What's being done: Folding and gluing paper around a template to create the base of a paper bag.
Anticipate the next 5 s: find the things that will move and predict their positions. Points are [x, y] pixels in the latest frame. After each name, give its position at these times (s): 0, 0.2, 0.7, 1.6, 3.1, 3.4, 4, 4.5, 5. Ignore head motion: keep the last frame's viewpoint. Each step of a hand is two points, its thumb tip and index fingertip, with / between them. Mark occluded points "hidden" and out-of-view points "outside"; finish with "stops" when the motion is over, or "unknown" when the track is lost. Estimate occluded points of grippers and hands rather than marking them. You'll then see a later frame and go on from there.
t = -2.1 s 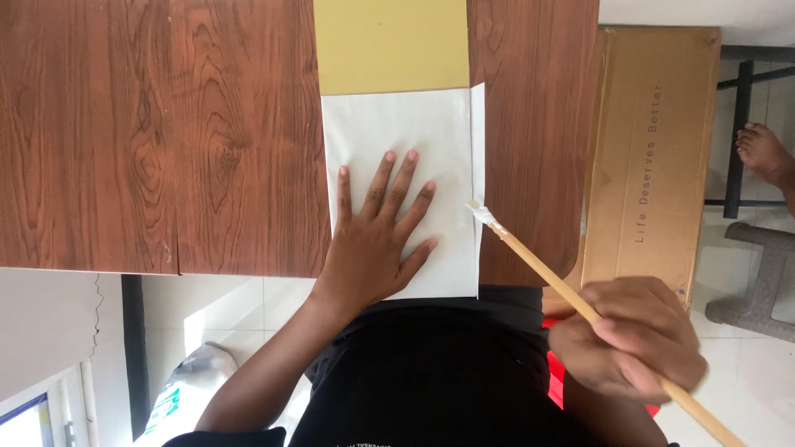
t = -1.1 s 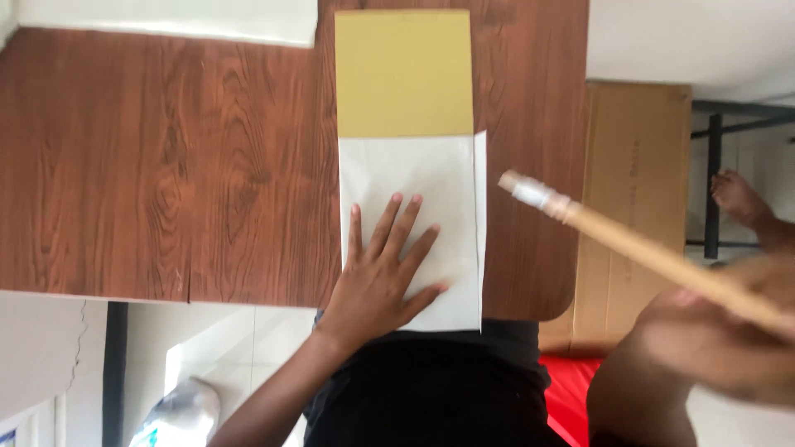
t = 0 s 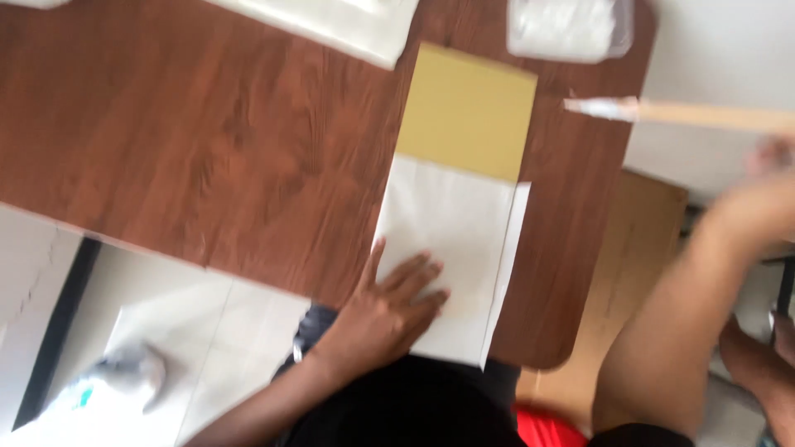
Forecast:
wooden glue brush: [696, 114] [631, 348] [560, 421] [556, 429] [733, 178] [751, 132] outside [574, 419] outside
left hand: [435, 307]/[444, 293] [440, 307]/[439, 294] [436, 304]/[464, 292] [437, 309]/[464, 295] [452, 326]/[463, 297] [448, 320]/[461, 298] [446, 317]/[461, 299] [445, 314]/[459, 295] [452, 319]/[463, 297]
right hand: [793, 163]/[782, 153] [755, 422]/[728, 398] outside outside outside unknown

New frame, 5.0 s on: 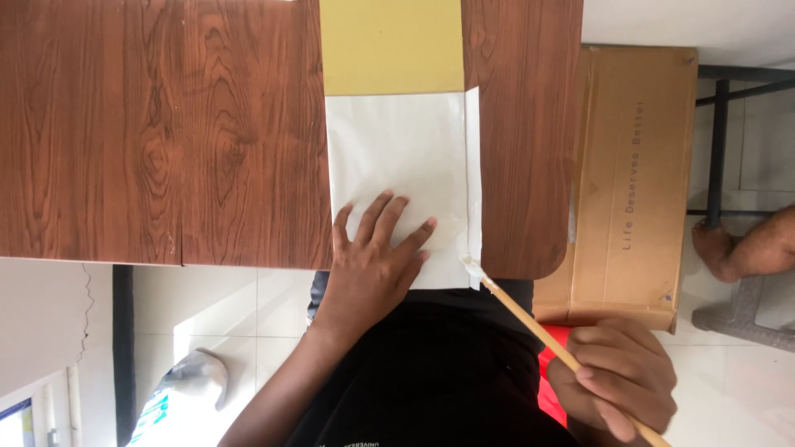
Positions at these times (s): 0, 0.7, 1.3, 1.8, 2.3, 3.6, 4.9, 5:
wooden glue brush: [562, 354] [579, 365] [579, 363] [630, 298] outside hidden hidden hidden
left hand: [425, 251]/[429, 226] [425, 255]/[432, 228] [423, 253]/[430, 226] [421, 254]/[427, 226] [424, 252]/[429, 223] [415, 199]/[427, 152] [416, 202]/[431, 143] [416, 203]/[431, 144]
right hand: [622, 425]/[586, 371] [594, 381]/[570, 350] [604, 361]/[601, 379] [648, 319]/[644, 320] outside [487, 186]/[476, 148] [481, 166]/[463, 141] [480, 161]/[465, 143]

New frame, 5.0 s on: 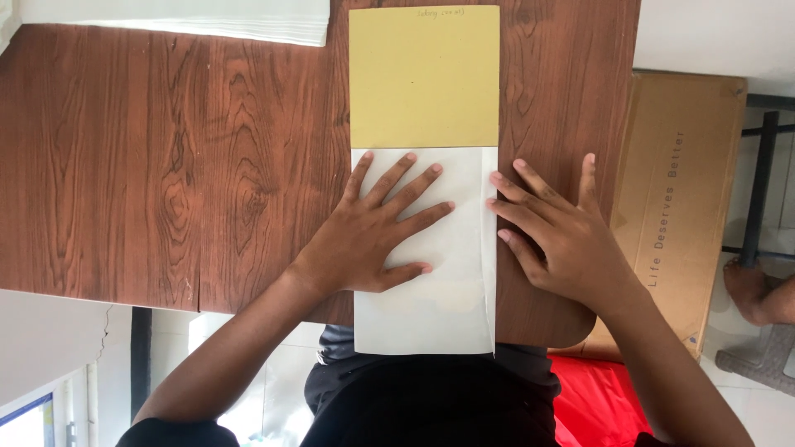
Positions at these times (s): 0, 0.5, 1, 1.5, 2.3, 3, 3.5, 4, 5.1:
yellow cardboard template: [425, 77] [425, 77] [424, 74] [427, 98] stops
left hand: [434, 267]/[453, 206] [430, 260]/[450, 194] [458, 208]/[457, 169] [455, 206]/[471, 173] [452, 204]/[481, 175] [457, 202]/[482, 175] [457, 203]/[483, 176] [457, 205]/[483, 178] [459, 196]/[478, 176]
right hand: [505, 227]/[490, 207] [488, 218]/[496, 194] [482, 214]/[492, 186] [484, 224]/[489, 189] [484, 277]/[513, 218] [472, 314]/[510, 245] [484, 327]/[511, 267] [480, 312]/[515, 265] [480, 353]/[507, 295]

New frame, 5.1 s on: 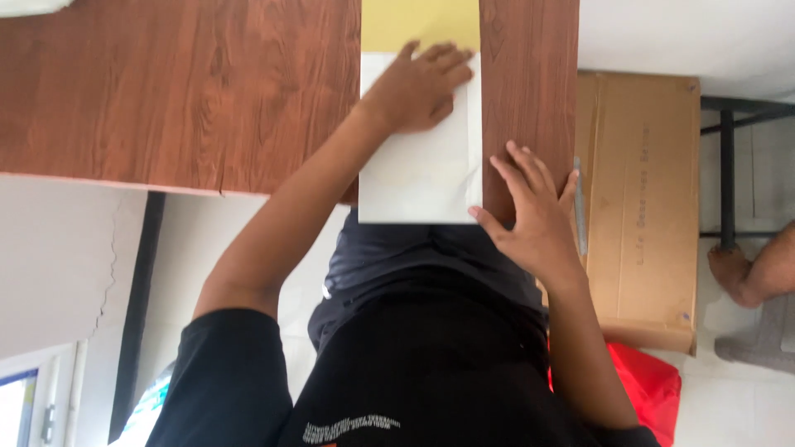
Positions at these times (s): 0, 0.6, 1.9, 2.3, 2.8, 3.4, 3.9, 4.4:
white folded paper: [420, 139] [420, 136] [422, 123] [422, 131] [419, 127] [418, 130] [417, 123] [418, 116]
left hand: [449, 97]/[465, 80] [412, 170]/[422, 110] [409, 217]/[415, 116] [405, 207]/[404, 177] [406, 198]/[399, 188] [373, 196]/[393, 182] [366, 173]/[396, 153] [411, 155]/[414, 118]
right hand: [471, 212]/[492, 162] [485, 205]/[486, 173] [479, 181]/[482, 141] [457, 190]/[483, 198] [443, 214]/[441, 200] [457, 204]/[443, 180] [460, 173]/[443, 154] [452, 157]/[445, 122]

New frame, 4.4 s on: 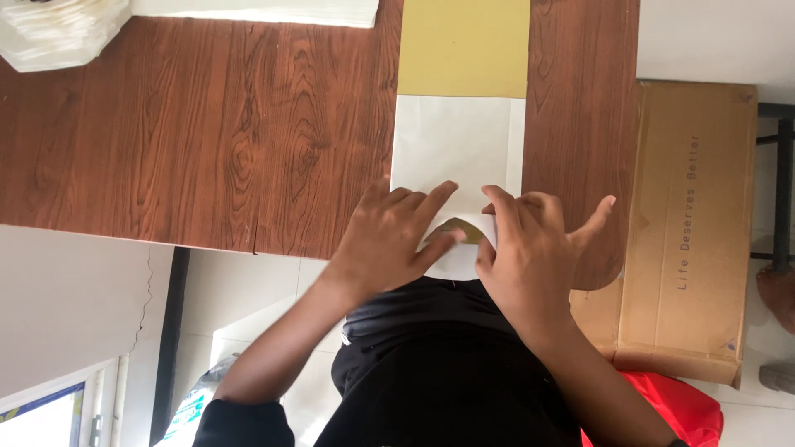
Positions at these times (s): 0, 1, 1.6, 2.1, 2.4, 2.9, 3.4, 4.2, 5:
left hand: [449, 229]/[453, 189] [443, 200]/[439, 203] [453, 175]/[450, 183] [452, 161]/[436, 177] [438, 176]/[429, 178] [455, 165]/[461, 161] [452, 167]/[456, 166] [454, 175]/[455, 179] [445, 208]/[458, 182]
right hand: [492, 226]/[486, 195] [490, 217]/[484, 198] [480, 197]/[481, 207] [478, 186]/[487, 196] [481, 184]/[483, 190] [472, 169]/[473, 179] [474, 163]/[471, 171] [471, 184]/[472, 185] [468, 176]/[470, 172]

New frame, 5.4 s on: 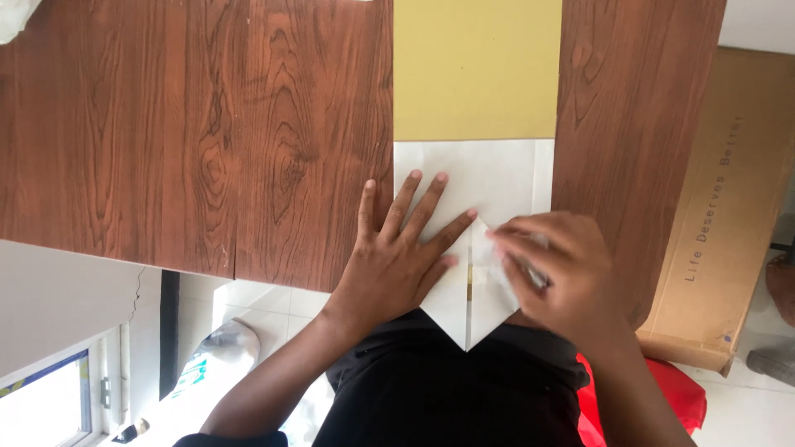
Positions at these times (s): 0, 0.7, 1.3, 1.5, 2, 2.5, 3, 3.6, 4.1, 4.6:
white folded paper: [471, 231] [471, 229] [468, 188] [466, 185] [466, 185] [466, 186] [467, 187] [466, 193] stops
yellow cardboard template: [476, 68] [478, 109] [473, 90] [477, 75] stops
left hand: [458, 255]/[478, 210] [467, 325]/[477, 206] [461, 265]/[467, 227] [471, 293]/[461, 229] [466, 309]/[462, 228] [474, 307]/[461, 228] [476, 309]/[462, 227] [472, 319]/[456, 222] [468, 297]/[469, 176] [464, 307]/[467, 173]
right hand: [502, 249]/[490, 241] [482, 298]/[487, 242] [481, 264]/[480, 196] [480, 262]/[480, 194] [471, 296]/[480, 193] [473, 297]/[480, 193] [471, 288]/[481, 188] [469, 291]/[474, 177] [467, 292]/[474, 174] [465, 297]/[472, 176]

